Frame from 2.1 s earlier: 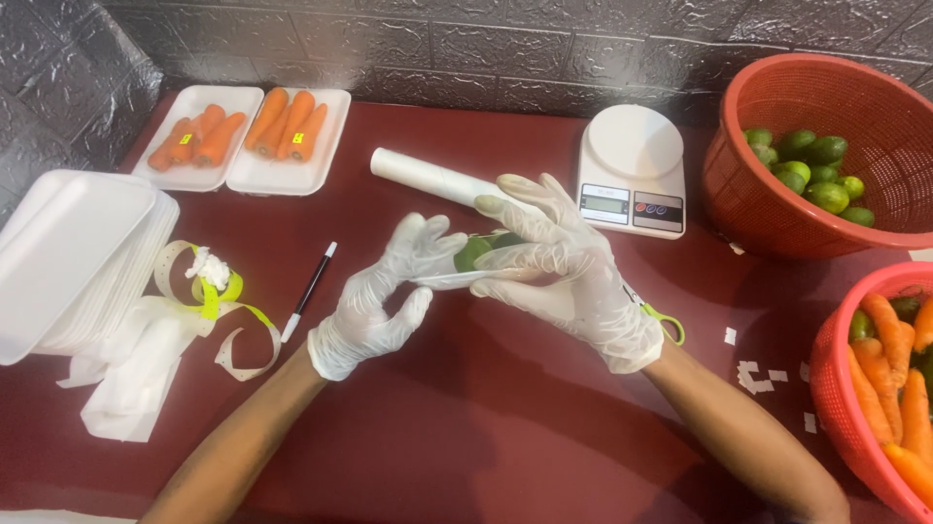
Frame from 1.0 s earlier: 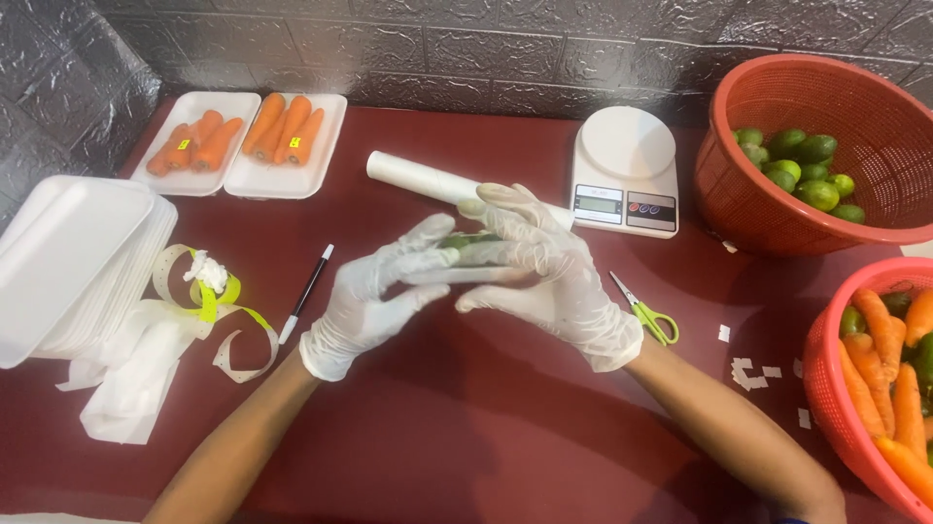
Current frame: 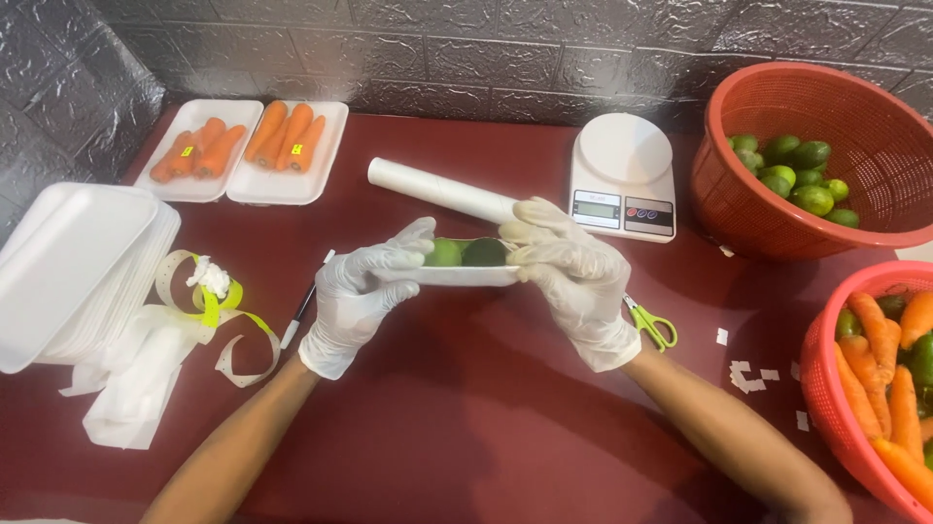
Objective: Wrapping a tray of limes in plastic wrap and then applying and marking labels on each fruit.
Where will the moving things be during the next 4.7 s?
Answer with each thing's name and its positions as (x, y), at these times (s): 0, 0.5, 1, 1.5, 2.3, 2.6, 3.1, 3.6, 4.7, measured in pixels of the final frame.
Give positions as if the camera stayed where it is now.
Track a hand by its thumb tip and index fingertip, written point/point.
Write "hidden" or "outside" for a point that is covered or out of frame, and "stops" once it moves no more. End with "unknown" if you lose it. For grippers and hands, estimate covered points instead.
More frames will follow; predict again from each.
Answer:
white foam tray of limes in plastic wrap: (466, 266) (465, 269) (490, 261) (494, 274) (500, 272) (505, 269) (509, 272) stops
left hand: (425, 284)/(421, 252) (444, 300)/(421, 226) (463, 277)/(455, 230) (474, 298)/(470, 237) (463, 276)/(458, 257) stops
right hand: (510, 272)/(509, 257) (509, 267)/(517, 249) (538, 271)/(538, 245) (527, 278)/(526, 262) (531, 284)/(535, 264) (532, 284)/(537, 261) (523, 295)/(534, 268) (567, 273)/(557, 259) (576, 289)/(562, 267)

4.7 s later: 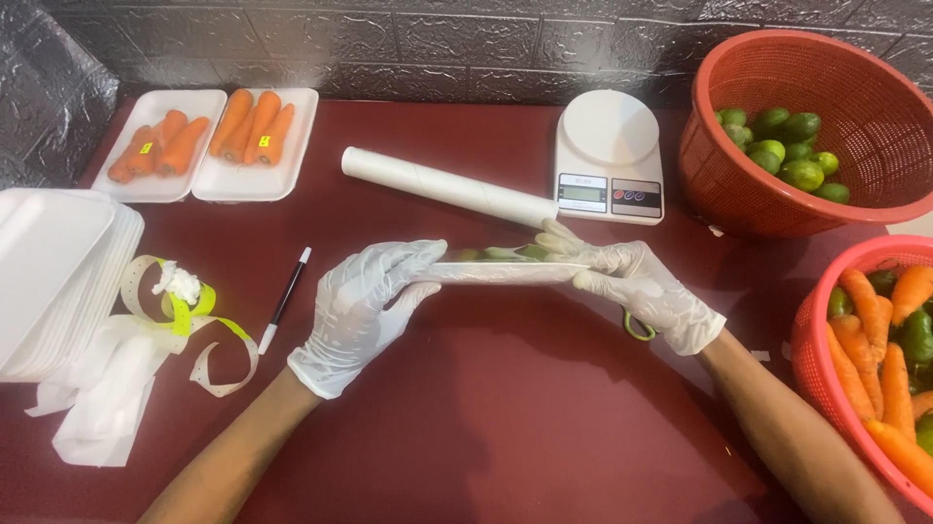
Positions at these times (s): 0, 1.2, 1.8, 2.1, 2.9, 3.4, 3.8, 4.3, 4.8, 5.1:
white foam tray of limes in plastic wrap: (496, 269) (475, 272) (474, 272) (458, 273) (461, 274) (463, 270) (456, 268) (472, 272) stops
left hand: (443, 276)/(437, 257) (445, 279)/(436, 261) (446, 279)/(438, 262) (441, 281)/(434, 263) (432, 280)/(429, 262) (406, 277)/(410, 265) (402, 284)/(405, 252) (414, 296)/(410, 269) (408, 289)/(403, 270) (410, 291)/(406, 276)
right hand: (559, 283)/(544, 259) (494, 288)/(480, 248) (487, 287)/(485, 238) (463, 300)/(462, 264) (422, 289)/(421, 257) (424, 296)/(426, 255) (415, 297)/(412, 269) (420, 298)/(423, 277) (420, 303)/(410, 269) (407, 295)/(408, 274)

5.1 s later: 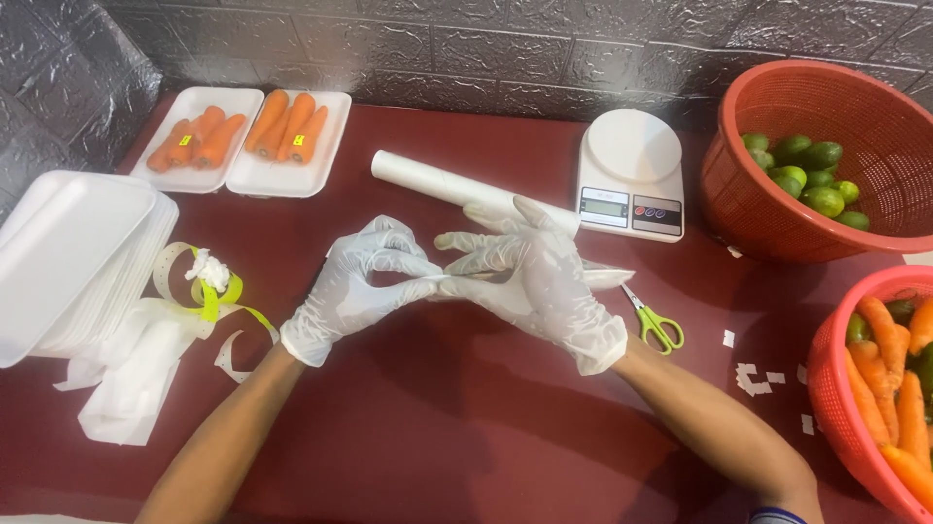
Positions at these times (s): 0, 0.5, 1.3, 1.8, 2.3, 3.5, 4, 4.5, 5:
white foam tray of limes in plastic wrap: (503, 277) (508, 277) (503, 276) (501, 277) (498, 265) (586, 295) (591, 306) (594, 310) (581, 308)
left hand: (440, 290)/(438, 274) (441, 288)/(438, 282) (435, 282)/(430, 272) (434, 298)/(427, 277) (455, 282)/(462, 260) (545, 307)/(566, 272) (570, 312)/(587, 287) (587, 322)/(597, 297) (550, 318)/(567, 267)
right hand: (440, 292)/(440, 272) (450, 297)/(442, 260) (460, 298)/(457, 268) (440, 305)/(438, 268) (544, 281)/(554, 236) (620, 303)/(629, 279) (605, 326)/(614, 275) (590, 332)/(598, 288) (586, 325)/(592, 293)

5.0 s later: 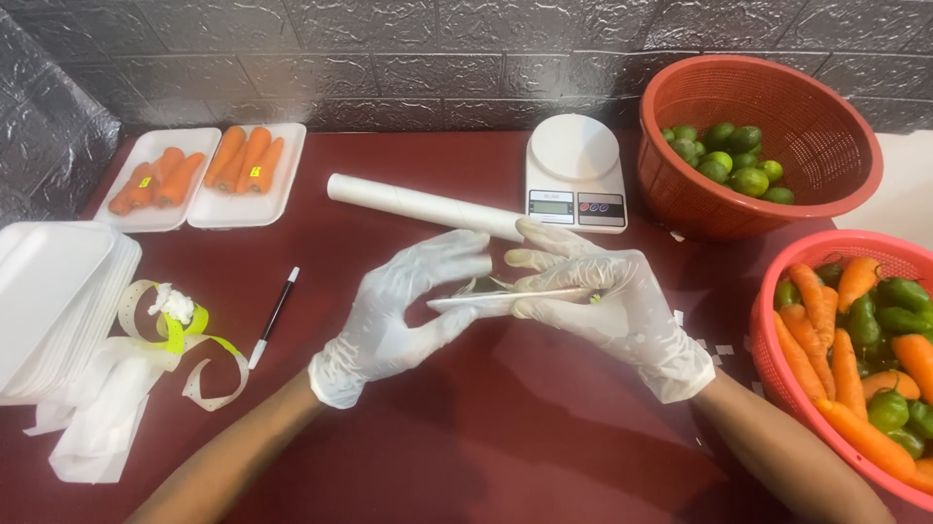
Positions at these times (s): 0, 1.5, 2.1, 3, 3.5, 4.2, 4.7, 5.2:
white foam tray of limes in plastic wrap: (504, 300) (507, 292) (510, 294) (501, 287) (499, 277) (491, 279) (477, 294) (444, 327)
left hand: (479, 312)/(485, 263) (466, 316)/(485, 281) (456, 308)/(479, 275) (454, 297)/(467, 259) (442, 285)/(448, 254) (429, 276)/(436, 242) (390, 268)/(417, 237) (358, 266)/(375, 254)
right hand: (511, 315)/(514, 285) (542, 303)/(539, 278) (569, 298)/(545, 268) (534, 275)/(538, 251) (549, 241)/(547, 219) (531, 295)/(528, 266) (522, 330)/(513, 309) (483, 364)/(482, 290)

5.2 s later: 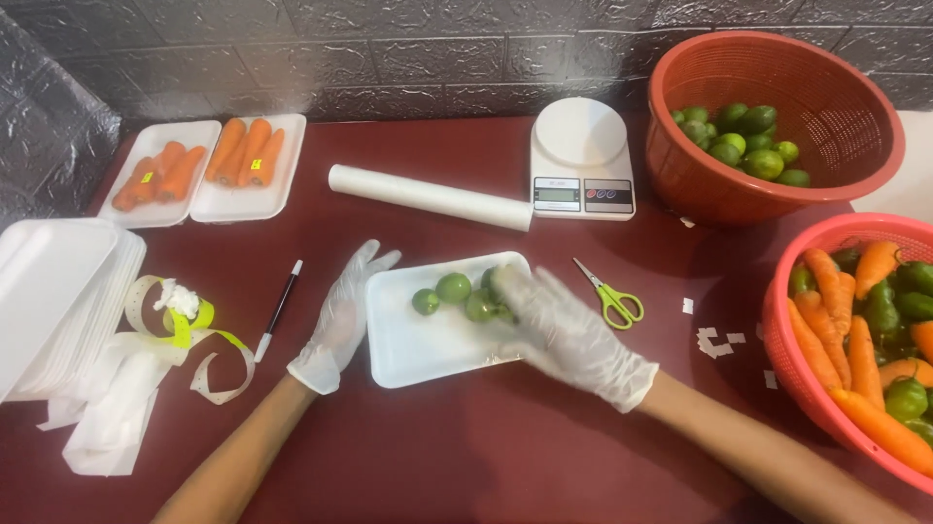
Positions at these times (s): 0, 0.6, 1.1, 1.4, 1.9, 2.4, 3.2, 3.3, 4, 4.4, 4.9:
roll of yellow labels with trailing strip: (188, 320) (188, 320) (188, 320) (178, 321) (223, 295) (159, 317) (157, 326) (164, 323) (165, 322) (164, 323) (171, 320)
small yellow sticker label: hidden hidden hidden hidden hidden hidden hidden hidden hidden (409, 310) (431, 307)
left hand: (361, 256)/(379, 243) (400, 285)/(387, 243) (363, 269)/(343, 232) (243, 290)/(228, 283) (243, 287)/(252, 275) (367, 293)/(330, 227) (397, 309)/(389, 292) (402, 313)/(395, 299) (410, 319)/(403, 302) stops
right hand: (489, 354)/(488, 279) (504, 340)/(507, 267) (512, 336)/(512, 267) (517, 327)/(513, 265) (522, 320)/(517, 261) (528, 319)/(524, 261) (445, 333)/(451, 307) (428, 333)/(437, 305) (407, 327)/(416, 298) (409, 326)/(410, 301) (420, 312)/(422, 291)

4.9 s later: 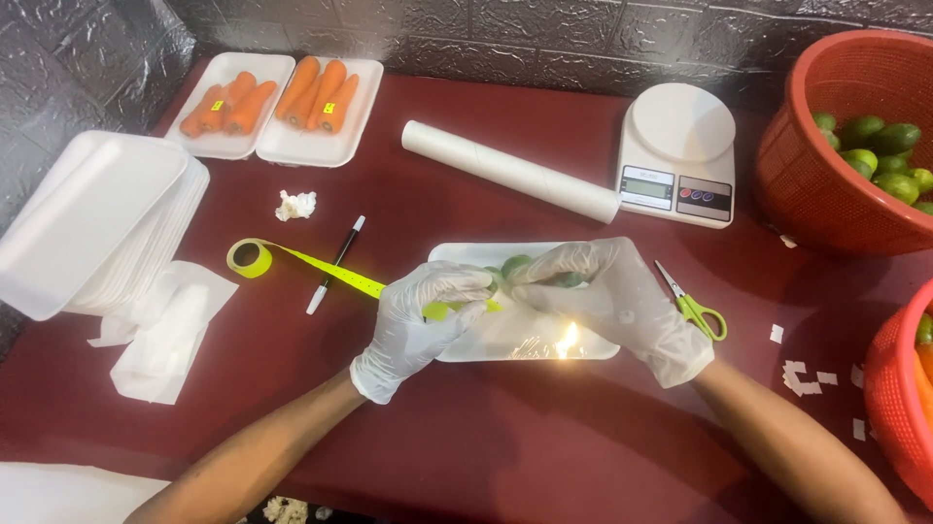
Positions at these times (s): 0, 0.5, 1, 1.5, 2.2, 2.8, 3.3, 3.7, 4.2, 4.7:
white foam tray of limes in plastic wrap: (522, 301) (522, 301) (522, 301) (522, 301) (522, 301) (522, 301) (522, 301) (522, 301) (522, 301) (518, 322)
roll of yellow labels with trailing strip: (249, 259) (239, 256) (297, 199) (280, 189) (253, 258) stops
black marker with white ends: (335, 263) (335, 263) (335, 263) (335, 249) (444, 236) (387, 328) (393, 212) (519, 324) (677, 245) (642, 291)
small yellow sticker label: (511, 290) (531, 290) (549, 290) (549, 291) hidden hidden hidden (552, 292) stops
left hand: (488, 302)/(485, 277) (341, 194)/(332, 181) (309, 198)/(295, 172) (343, 270)/(323, 269) (404, 245)/(424, 236) (363, 313)/(382, 327) (374, 235)/(385, 210) (470, 328)/(473, 311) (405, 231)/(412, 252) (433, 253)/(433, 283)
right hand: (505, 294)/(508, 272) (536, 298)/(545, 285) (546, 304)/(555, 289) (548, 297)/(557, 282) (496, 311)/(490, 276) (509, 282)/(508, 259) (513, 273)/(505, 262) (481, 313)/(473, 310) (615, 221)/(593, 205) (579, 286)/(577, 277)

